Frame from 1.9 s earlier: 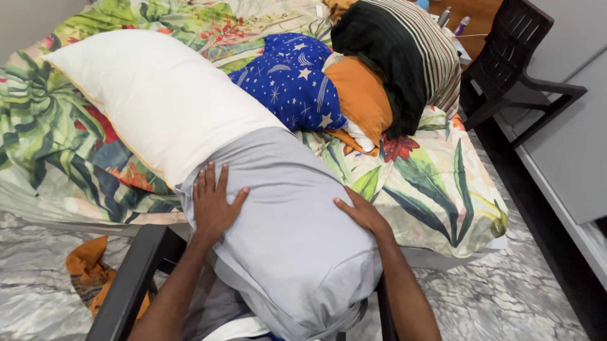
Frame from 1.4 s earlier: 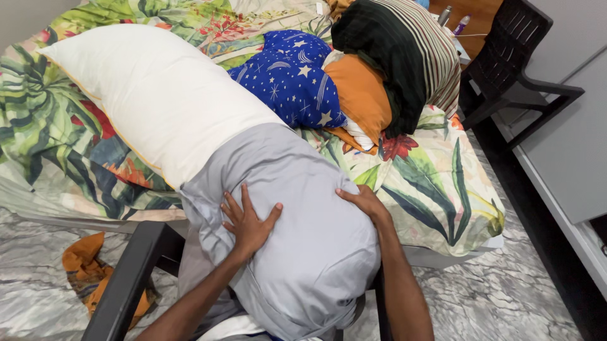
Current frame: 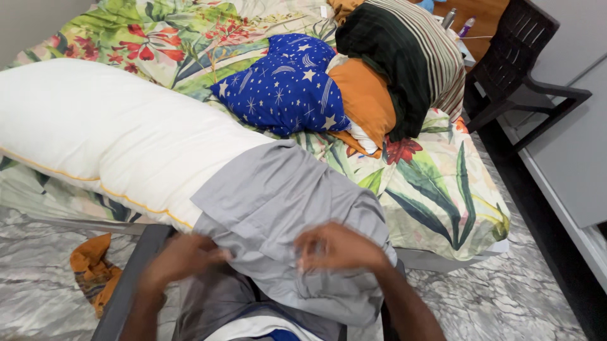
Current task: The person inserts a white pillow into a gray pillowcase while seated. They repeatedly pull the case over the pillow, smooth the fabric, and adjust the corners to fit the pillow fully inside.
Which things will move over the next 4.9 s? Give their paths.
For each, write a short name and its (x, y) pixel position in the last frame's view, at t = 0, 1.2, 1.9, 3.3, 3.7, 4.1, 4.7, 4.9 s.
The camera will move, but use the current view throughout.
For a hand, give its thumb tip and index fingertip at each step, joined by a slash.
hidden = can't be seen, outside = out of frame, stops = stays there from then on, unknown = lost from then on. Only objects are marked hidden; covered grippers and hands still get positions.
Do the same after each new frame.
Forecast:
long white pillow: (128, 142) (246, 92) (224, 117) (188, 102) (184, 95) (179, 92) (172, 86) (160, 88)
gray pillowcase: (296, 223) (289, 227) (289, 229) (282, 224) (275, 218) (273, 218) (272, 215) (270, 220)
left hand: (221, 253)/(212, 249) (192, 77)/(206, 76) (161, 101)/(175, 107) (213, 164)/(191, 154) (172, 143)/(170, 147) (196, 142)/(188, 140) (263, 106)/(264, 106) (228, 91)/(227, 94)
right hand: (303, 262)/(303, 242) (338, 187)/(348, 181) (319, 212)/(343, 211) (303, 180)/(328, 164) (305, 178)/(313, 161) (301, 189)/(311, 167) (312, 195)/(323, 173) (319, 194)/(328, 173)

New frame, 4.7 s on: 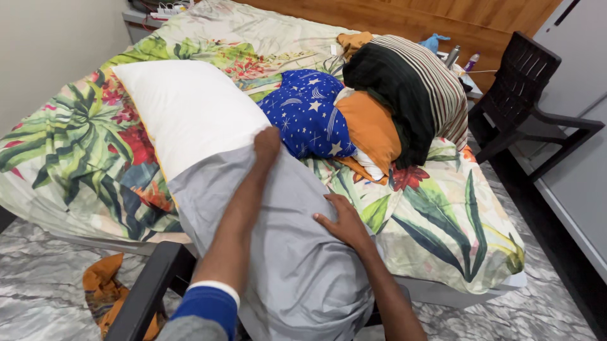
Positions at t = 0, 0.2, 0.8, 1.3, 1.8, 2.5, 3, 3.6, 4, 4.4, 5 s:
gray pillowcase: (280, 237) (278, 241) (273, 234) (270, 230) (269, 229) (266, 227) (270, 227) (264, 222) (266, 229) stops
left hand: (275, 135)/(275, 135) (244, 122)/(242, 125) (197, 205)/(180, 200) (168, 172)/(159, 174) (208, 193)/(189, 175) (223, 201)/(218, 203) (246, 237)/(232, 222) (216, 207)/(208, 212) (222, 251)/(209, 232) (227, 245)/(218, 245) (186, 219)/(181, 221)
right hand: (317, 216)/(327, 196) (324, 215)/(332, 196) (334, 212)/(339, 203) (335, 214)/(339, 205) (326, 220)/(331, 213) (310, 192)/(313, 192) (326, 202)/(326, 198) (314, 174)/(313, 173) (311, 212)/(315, 202) (291, 280)/(300, 274) (199, 243)/(209, 245)

